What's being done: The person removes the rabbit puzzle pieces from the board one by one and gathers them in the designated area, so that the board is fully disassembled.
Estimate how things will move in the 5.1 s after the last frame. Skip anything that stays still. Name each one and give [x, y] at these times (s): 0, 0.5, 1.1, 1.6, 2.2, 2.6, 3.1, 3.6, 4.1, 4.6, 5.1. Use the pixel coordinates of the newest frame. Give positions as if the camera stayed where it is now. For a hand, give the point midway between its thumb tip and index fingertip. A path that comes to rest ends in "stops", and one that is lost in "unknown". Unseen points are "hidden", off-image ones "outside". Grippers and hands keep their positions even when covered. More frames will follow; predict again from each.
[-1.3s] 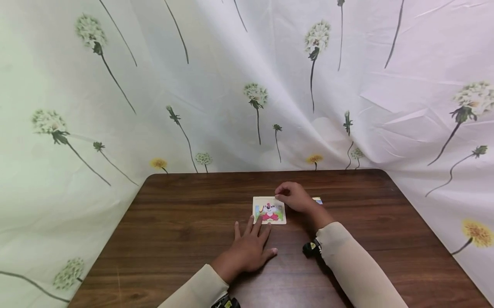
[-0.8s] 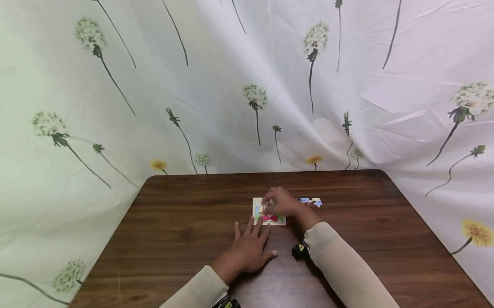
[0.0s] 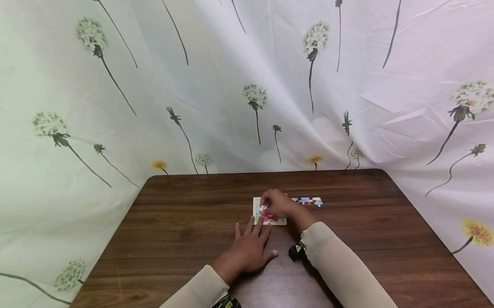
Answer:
light blue and yellow edge puzzle piece: [259, 210] [260, 209] [262, 206] [271, 203] [291, 203] [294, 205] [295, 208] [295, 210] stops
right hand: [252, 210] [254, 209] [254, 204] [264, 201] [282, 202] [286, 205] [287, 208] [288, 208] [288, 208] [287, 204] [277, 203]

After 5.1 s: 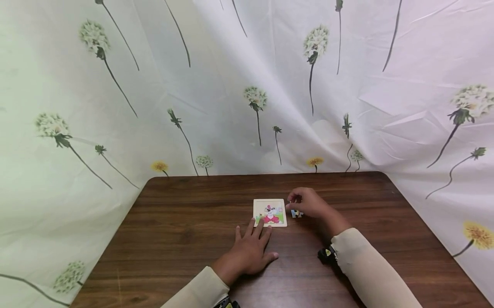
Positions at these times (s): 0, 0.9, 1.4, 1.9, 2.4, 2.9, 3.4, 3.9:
rabbit face puzzle piece: [269, 211] [269, 211] [270, 211] [271, 210] [270, 210] [275, 210] [291, 206] [306, 211]
right hand: [277, 205] [260, 209] [258, 210] [259, 210] [260, 209] [267, 208] [279, 201] [296, 204]

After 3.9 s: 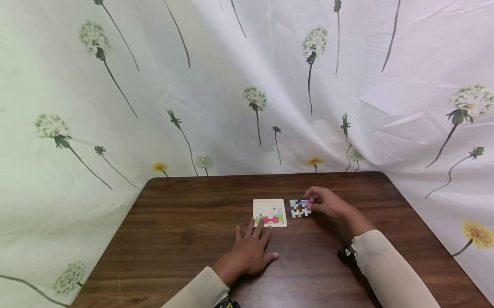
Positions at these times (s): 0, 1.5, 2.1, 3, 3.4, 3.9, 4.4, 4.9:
right hand: [295, 204] [296, 202] [272, 207] [265, 213] [265, 212] [266, 214] [265, 211] [266, 206]

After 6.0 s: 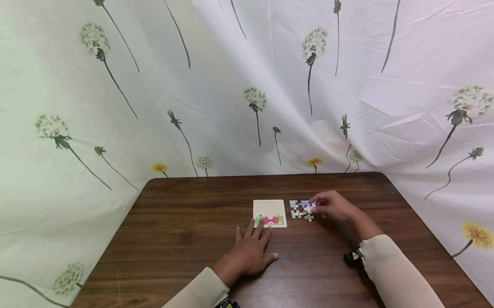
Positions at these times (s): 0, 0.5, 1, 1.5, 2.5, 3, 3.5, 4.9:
pale blue and white edge puzzle piece: [310, 208] [318, 209] [319, 212] stops
right hand: [300, 208] [311, 209] [311, 211] [312, 211] [311, 204] [297, 200] [277, 201] [250, 218]

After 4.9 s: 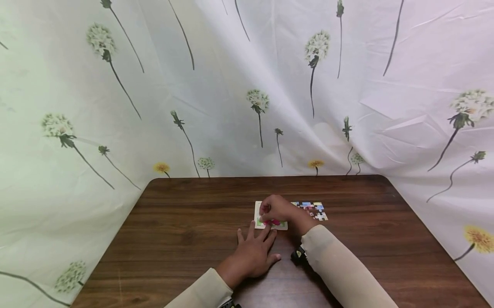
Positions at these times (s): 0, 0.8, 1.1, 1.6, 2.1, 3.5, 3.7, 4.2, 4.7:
green corner puzzle piece: [261, 222] [261, 222] [261, 222] [261, 221] [262, 217] [294, 209] [298, 212] [299, 218] [301, 226]
right hand: [251, 218] [251, 219] [249, 221] [250, 221] [249, 218] [279, 208] [283, 210] [287, 218] [287, 227]

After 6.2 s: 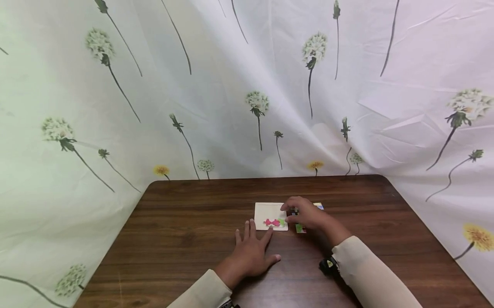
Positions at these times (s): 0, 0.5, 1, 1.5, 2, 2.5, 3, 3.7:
pink and white puzzle piece: [271, 223] [271, 223] [271, 223] [271, 222] [271, 221] [272, 221] [281, 220] [301, 224]
right hand: [273, 215] [264, 217] [261, 221] [263, 222] [263, 221] [262, 222] [271, 219] [292, 221]

